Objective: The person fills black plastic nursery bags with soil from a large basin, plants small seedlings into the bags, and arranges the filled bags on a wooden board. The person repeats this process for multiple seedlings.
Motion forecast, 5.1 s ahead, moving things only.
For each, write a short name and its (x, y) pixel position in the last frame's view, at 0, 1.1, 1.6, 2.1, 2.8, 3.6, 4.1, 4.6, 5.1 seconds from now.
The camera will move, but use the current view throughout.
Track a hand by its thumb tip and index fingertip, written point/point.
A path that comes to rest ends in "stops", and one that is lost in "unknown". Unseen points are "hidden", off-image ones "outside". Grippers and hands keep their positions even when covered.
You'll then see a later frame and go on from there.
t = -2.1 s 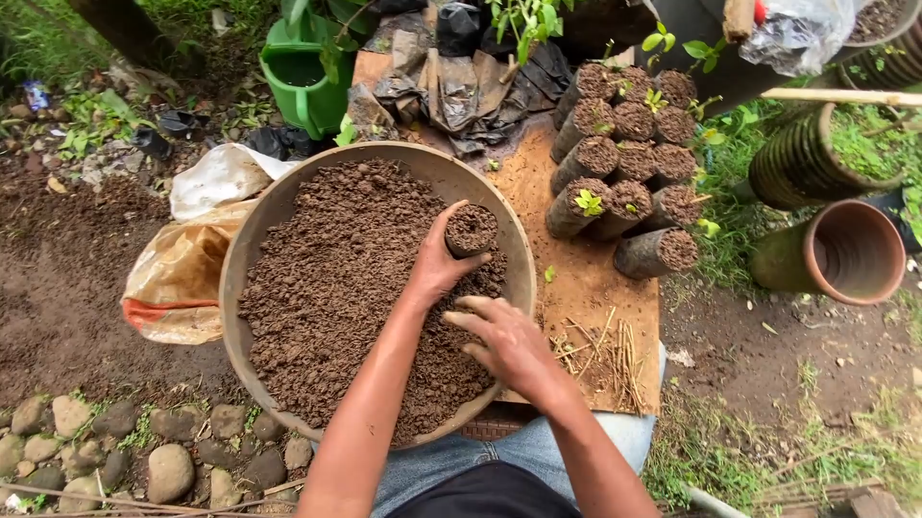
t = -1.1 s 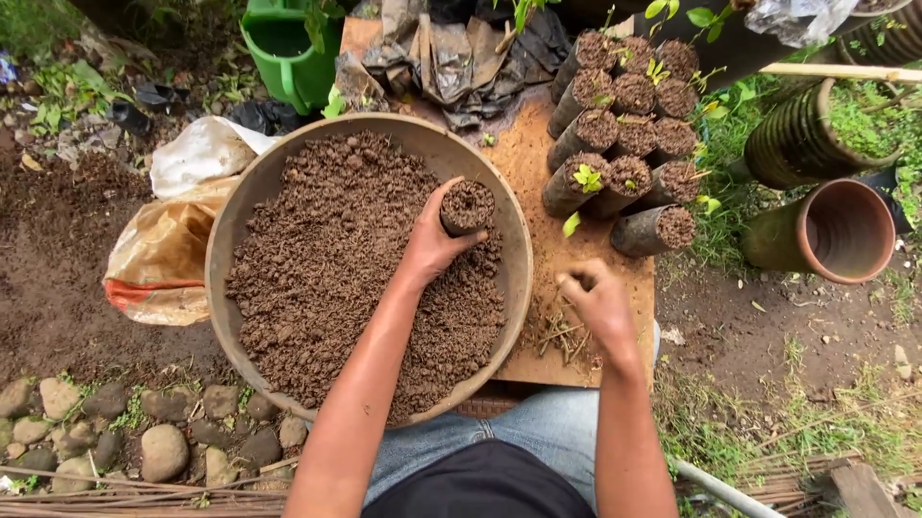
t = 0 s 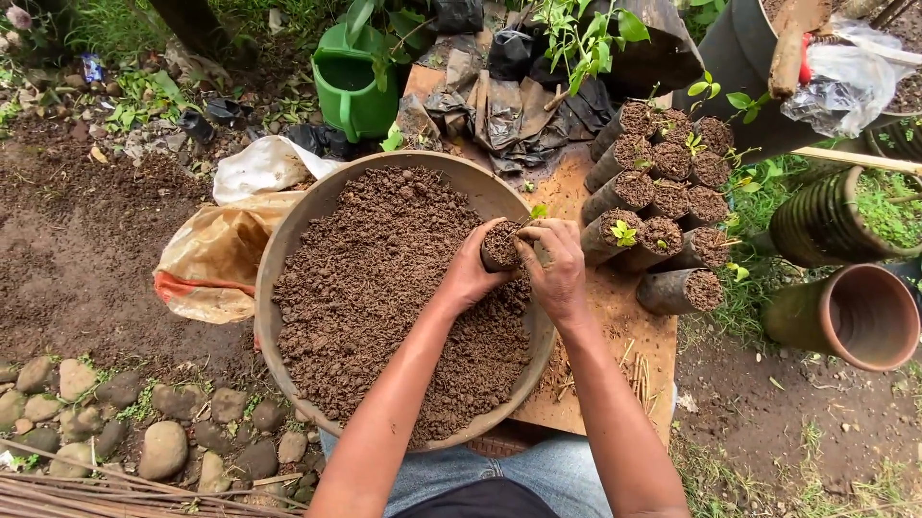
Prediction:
left hand: (520, 280)/(503, 223) (521, 283)/(504, 225) (516, 275)/(490, 207) (328, 229)/(359, 211) (434, 250)/(462, 237) (489, 248)/(503, 219) (490, 248)/(510, 231) (502, 229)/(518, 217) (462, 214)/(499, 201)
right hand: (518, 239)/(521, 233) (527, 243)/(527, 229) (551, 274)/(540, 278) (384, 300)/(398, 273) (500, 308)/(495, 313) (564, 265)/(525, 230) (567, 256)/(523, 222) (545, 264)/(548, 245) (531, 243)/(543, 216)

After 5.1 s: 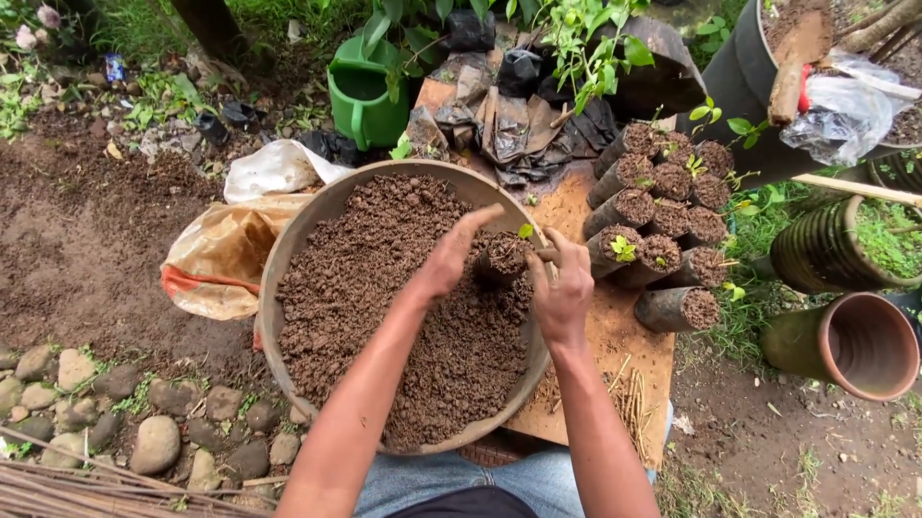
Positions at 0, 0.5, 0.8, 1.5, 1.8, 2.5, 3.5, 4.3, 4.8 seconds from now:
left hand: (466, 221)/(503, 211) (301, 220)/(324, 200) (282, 232)/(303, 213) (446, 273)/(456, 259) (481, 250)/(485, 228) (509, 257)/(504, 228) (519, 255)/(512, 233) (496, 249)/(508, 226) (502, 257)/(494, 230)
right hand: (532, 253)/(545, 228) (397, 309)/(397, 285) (318, 307)/(333, 272) (499, 303)/(488, 301) (569, 256)/(575, 240) (561, 275)/(559, 229) (532, 237)/(517, 224) (516, 257)/(536, 223) (539, 252)/(541, 228)

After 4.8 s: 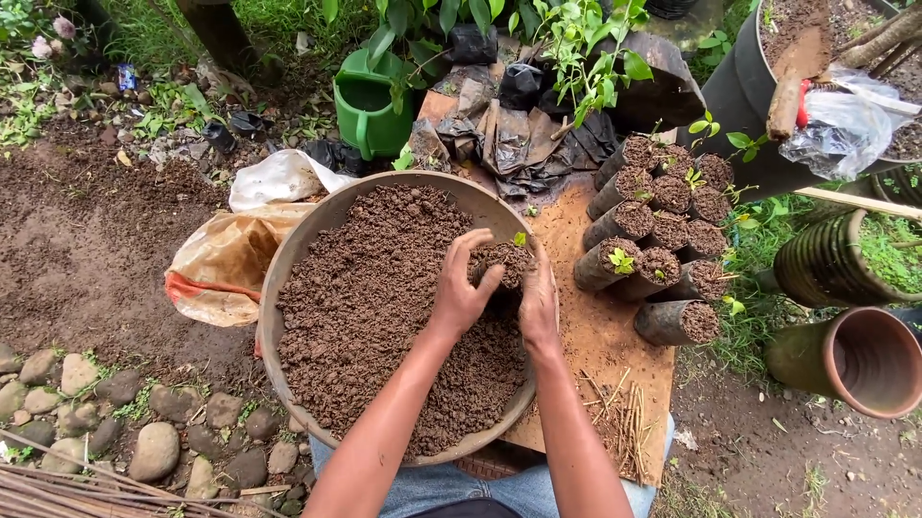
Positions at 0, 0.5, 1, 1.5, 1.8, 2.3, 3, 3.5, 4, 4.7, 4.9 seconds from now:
soil-filled black nursery bag: (503, 269) (506, 270) (505, 271) (504, 267) (502, 269) (497, 259) (502, 269) (503, 270) (460, 277) (434, 277) (431, 284)
small seedling cutting with a green leaf: (517, 242) (520, 240) (518, 241) (518, 238) (515, 239) (496, 233) (506, 251) (508, 244) (461, 262) (423, 264) (428, 279)
left hand: (499, 267)/(493, 240) (500, 265)/(496, 264) (450, 254)/(454, 251) (236, 192)/(238, 197) (258, 196)/(209, 169) (514, 290)/(492, 233) (522, 290)/(497, 239) (491, 247)/(509, 234) (434, 260)/(467, 245) (423, 272)/(433, 252) (416, 276)/(424, 253)
right hand: (536, 262)/(539, 238) (541, 275)/(538, 242) (536, 273)/(540, 243) (478, 295)/(533, 252) (481, 291)/(526, 261) (501, 292)/(502, 230) (527, 313)/(510, 251) (485, 309)/(541, 247) (433, 313)/(464, 256) (422, 318)/(433, 252) (420, 320)/(433, 254)

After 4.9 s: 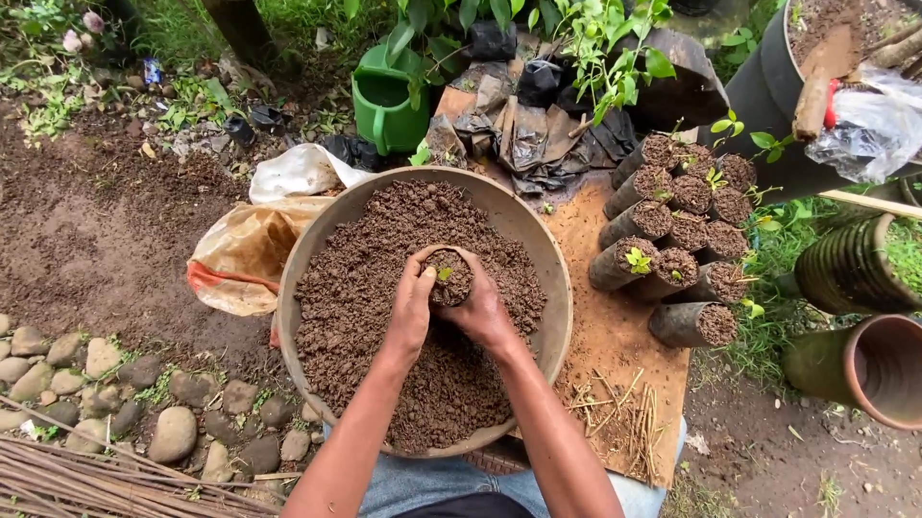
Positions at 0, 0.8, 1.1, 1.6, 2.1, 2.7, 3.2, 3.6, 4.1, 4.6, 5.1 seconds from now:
left hand: (433, 271)/(441, 248) (467, 303)/(428, 250) (466, 300)/(432, 245) (466, 305)/(432, 249) (467, 304)/(433, 247) (469, 305)/(431, 249) (468, 303)/(432, 243) (471, 305)/(435, 247) (465, 302)/(429, 247) stops
right hand: (434, 314)/(450, 249) (521, 274)/(518, 274) (522, 308)/(517, 300) (467, 256)/(453, 246) (458, 255)/(450, 245) (494, 234)/(422, 242) (513, 227)/(498, 225) (515, 281)/(516, 277) (514, 290)/(509, 282) (501, 322)/(493, 315) (463, 379)/(459, 359)

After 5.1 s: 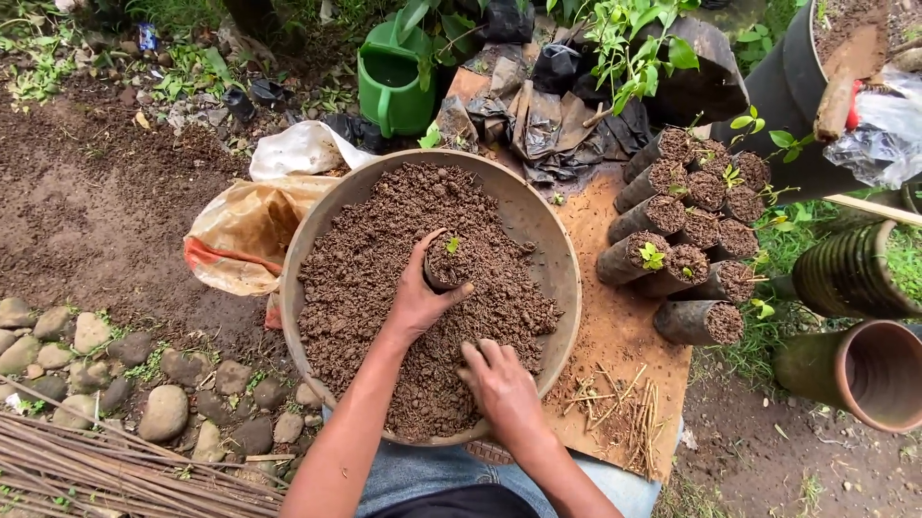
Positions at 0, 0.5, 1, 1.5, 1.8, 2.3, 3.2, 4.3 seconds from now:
left hand: (474, 287)/(442, 231) (475, 294)/(438, 230) (473, 289)/(422, 227) (474, 284)/(444, 238) (472, 280)/(442, 240) (468, 282)/(438, 243) (473, 287)/(418, 233) (474, 290)/(435, 236)
right hand: (468, 369)/(465, 348) (505, 309)/(496, 298) (478, 212)/(428, 228) (499, 264)/(453, 210) (477, 321)/(474, 235) (456, 336)/(480, 268) (480, 291)/(492, 222) (551, 235)/(489, 227)

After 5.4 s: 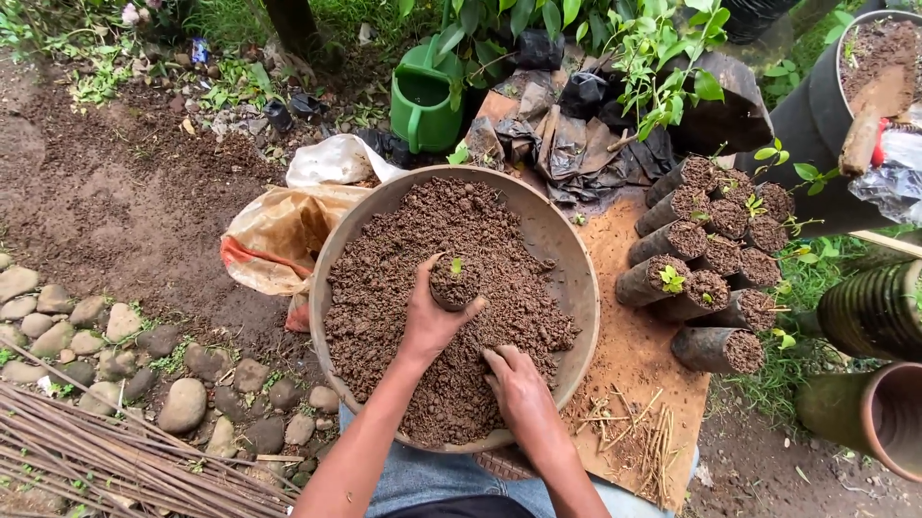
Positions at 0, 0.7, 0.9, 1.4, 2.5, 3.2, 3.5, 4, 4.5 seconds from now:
soil-filled black nursery bag: (454, 283) (453, 287) (453, 286) (456, 285) (457, 290) (453, 276) (429, 293) (430, 295) (439, 291)
small seedling cutting with a green leaf: (455, 268) (462, 269) (461, 269) (462, 273) (462, 272) (462, 250) (436, 277) (432, 277) (451, 270)
left hand: (484, 303)/(448, 258) (491, 322)/(445, 256) (454, 313)/(445, 254) (459, 294)/(445, 255) (443, 261)/(456, 256) (460, 307)/(437, 243) (465, 327)/(427, 271) (462, 317)/(424, 265) (472, 312)/(432, 258)
right hand: (494, 375)/(485, 348) (482, 303)/(470, 276) (478, 297)/(473, 285) (478, 276)/(486, 274) (482, 253)/(488, 225) (523, 264)/(513, 255) (454, 354)/(461, 324) (474, 370)/(463, 354) (493, 349)/(486, 337)

